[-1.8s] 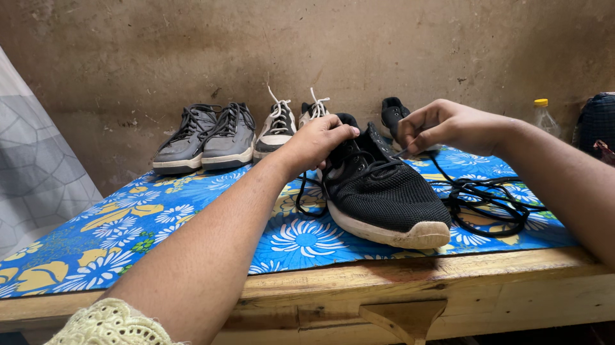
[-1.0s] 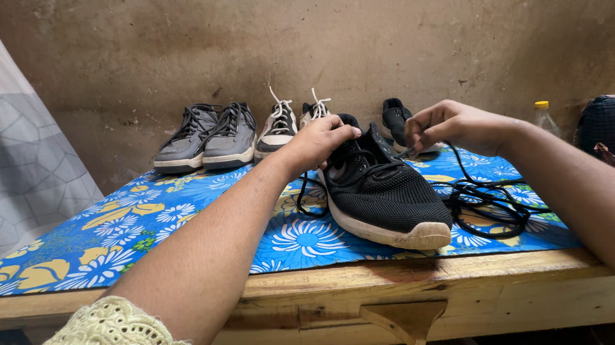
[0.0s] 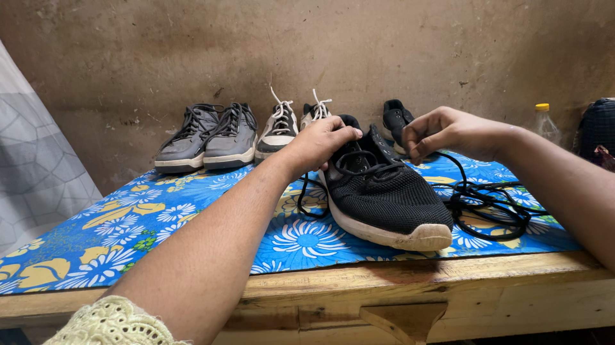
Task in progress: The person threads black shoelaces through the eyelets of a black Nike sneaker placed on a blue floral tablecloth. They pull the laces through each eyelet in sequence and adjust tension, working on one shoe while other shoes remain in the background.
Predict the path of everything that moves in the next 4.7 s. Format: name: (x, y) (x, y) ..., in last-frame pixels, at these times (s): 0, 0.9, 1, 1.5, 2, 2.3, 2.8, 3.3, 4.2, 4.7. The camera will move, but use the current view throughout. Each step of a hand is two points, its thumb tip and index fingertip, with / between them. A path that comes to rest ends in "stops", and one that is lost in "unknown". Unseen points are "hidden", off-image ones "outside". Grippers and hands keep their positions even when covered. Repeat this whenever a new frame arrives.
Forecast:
left hand: (358, 132)/(349, 142) (360, 133)/(349, 142) (359, 132)/(349, 140) (359, 132)/(349, 141) (362, 131)/(350, 142) (358, 133)/(349, 141) (359, 132)/(349, 141) (358, 132)/(349, 142) (369, 140)/(354, 143) (370, 137)/(356, 142)
right hand: (415, 156)/(414, 158) (417, 153)/(408, 154) (405, 162)/(409, 162) (436, 154)/(435, 156) (404, 162)/(407, 165) (430, 144)/(425, 152) (415, 139)/(402, 145) (427, 145)/(435, 144) (417, 149)/(403, 151) (414, 146)/(408, 151)

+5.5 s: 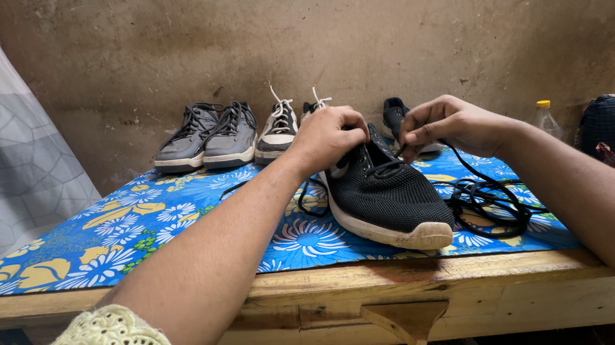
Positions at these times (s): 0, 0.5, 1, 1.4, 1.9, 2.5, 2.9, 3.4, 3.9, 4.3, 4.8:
black shoelace: (399, 156) (389, 165) (391, 166) (396, 165) (386, 167) (379, 158) (385, 151) (379, 157) (382, 153) (383, 156) (365, 168)
left hand: (361, 137)/(364, 136) (372, 158)/(366, 154) (372, 169)/(366, 164) (392, 153)/(387, 146) (337, 130)/(327, 133) (369, 127)/(363, 141) (361, 134)/(360, 147) (373, 144)/(370, 149) (370, 140)/(369, 143) (329, 159)/(331, 161) (357, 168)/(355, 161)
right hand: (410, 139)/(403, 145) (389, 152)/(371, 146) (395, 155)/(373, 140) (396, 151)/(376, 144) (390, 157)/(387, 153) (380, 149)/(381, 148) (406, 137)/(411, 151) (389, 152)/(383, 147) (400, 140)/(393, 133) (434, 160)/(430, 161) (367, 182)/(360, 164)

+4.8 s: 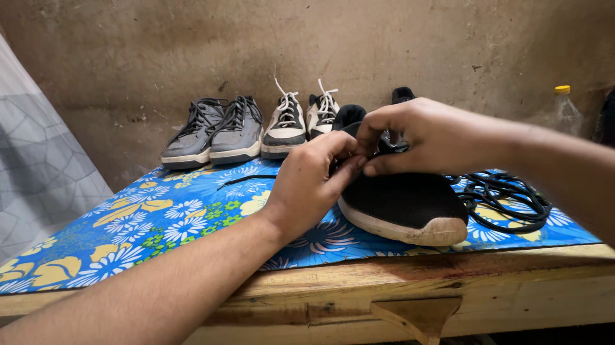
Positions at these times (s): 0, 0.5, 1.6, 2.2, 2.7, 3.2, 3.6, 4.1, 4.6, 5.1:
black shoelace: (370, 161) (388, 144) (391, 152) (401, 144) (480, 200) (388, 158) (370, 158) (384, 158) stops
left hand: (361, 161)/(359, 154) (341, 150)/(338, 151) (344, 151)/(341, 148) (352, 160)/(346, 158) (362, 158)/(354, 153) (348, 160)/(361, 151) (361, 163)/(354, 138) (349, 163)/(367, 147) (356, 170)/(379, 160) (360, 172)/(372, 156)
right hand: (372, 176)/(364, 157) (437, 133)/(431, 133) (412, 152)/(410, 147) (440, 143)/(438, 143) (373, 161)/(360, 145) (405, 149)/(389, 142) (380, 159)/(372, 149) (396, 153)/(389, 148) (399, 154)/(396, 156) (398, 157)/(397, 158)

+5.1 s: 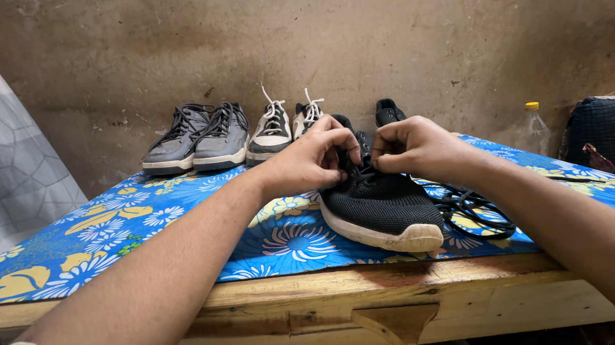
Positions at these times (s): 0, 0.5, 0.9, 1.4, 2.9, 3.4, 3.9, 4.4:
black shoelace: (366, 171) (362, 172) (356, 173) (357, 174) (349, 174) (347, 173) (346, 176) (367, 175)
left hand: (343, 180)/(355, 165) (345, 180)/(352, 163) (343, 181)/(355, 158) (351, 175)/(343, 176) (358, 162)/(341, 172) (341, 175)/(342, 172) (293, 183)/(288, 190) (353, 184)/(344, 179)
right hand: (380, 166)/(379, 167) (371, 166)/(369, 169) (365, 171)/(363, 172) (364, 166)/(364, 170) (351, 173)/(352, 170) (354, 160)/(354, 170) (371, 133)/(359, 151) (386, 129)/(365, 124)

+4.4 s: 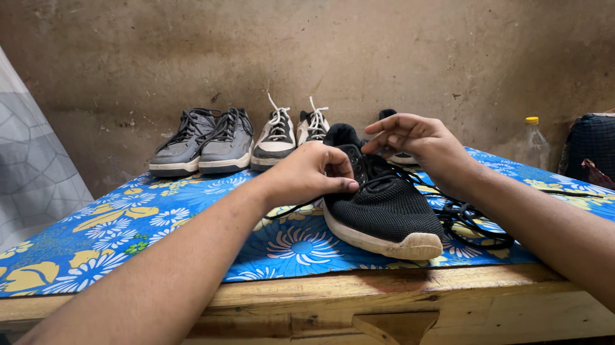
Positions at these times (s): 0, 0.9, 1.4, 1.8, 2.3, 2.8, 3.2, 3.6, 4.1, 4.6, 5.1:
left hand: (357, 190)/(347, 185) (349, 190)/(343, 188) (317, 188)/(315, 194) (353, 188)/(352, 145) (320, 175)/(304, 173) (350, 189)/(343, 184) (335, 186)/(334, 180) (340, 182)/(333, 183) (349, 186)/(341, 185) (349, 191)/(343, 180) (329, 181)/(311, 182)
right hand: (389, 138)/(369, 132) (399, 143)/(384, 144) (395, 145)/(381, 147) (395, 146)/(381, 148) (395, 148)/(380, 150) (399, 150)/(381, 149) (398, 151)/(380, 150) (396, 151)/(380, 151) (397, 152)/(379, 150) (396, 153)/(380, 151) (393, 147)/(378, 147)

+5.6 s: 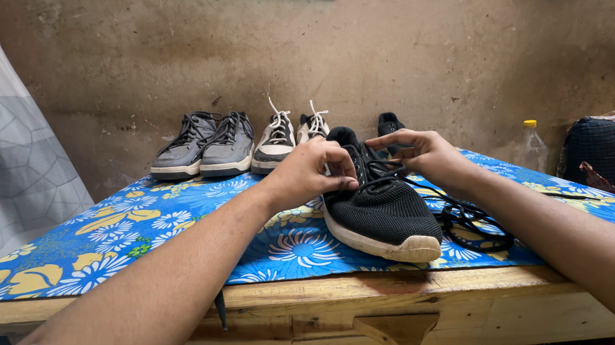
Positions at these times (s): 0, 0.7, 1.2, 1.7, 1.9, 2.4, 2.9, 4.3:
black shoelace: (371, 181) (373, 183) (366, 184) (370, 183) (368, 183) (365, 184) (366, 185) (359, 188)
left hand: (358, 190)/(352, 179) (359, 189)/(348, 185) (330, 169)/(319, 170) (355, 191)/(350, 174) (345, 187)/(339, 181) (334, 168)/(326, 165) (338, 184)/(333, 180) (336, 187)/(337, 186)
right hand: (399, 172)/(371, 146) (387, 168)/(368, 153) (387, 168)/(369, 153) (388, 167)/(370, 153) (387, 167)/(369, 154) (387, 168)/(369, 154) (387, 170)/(369, 155) (391, 173)/(365, 161)

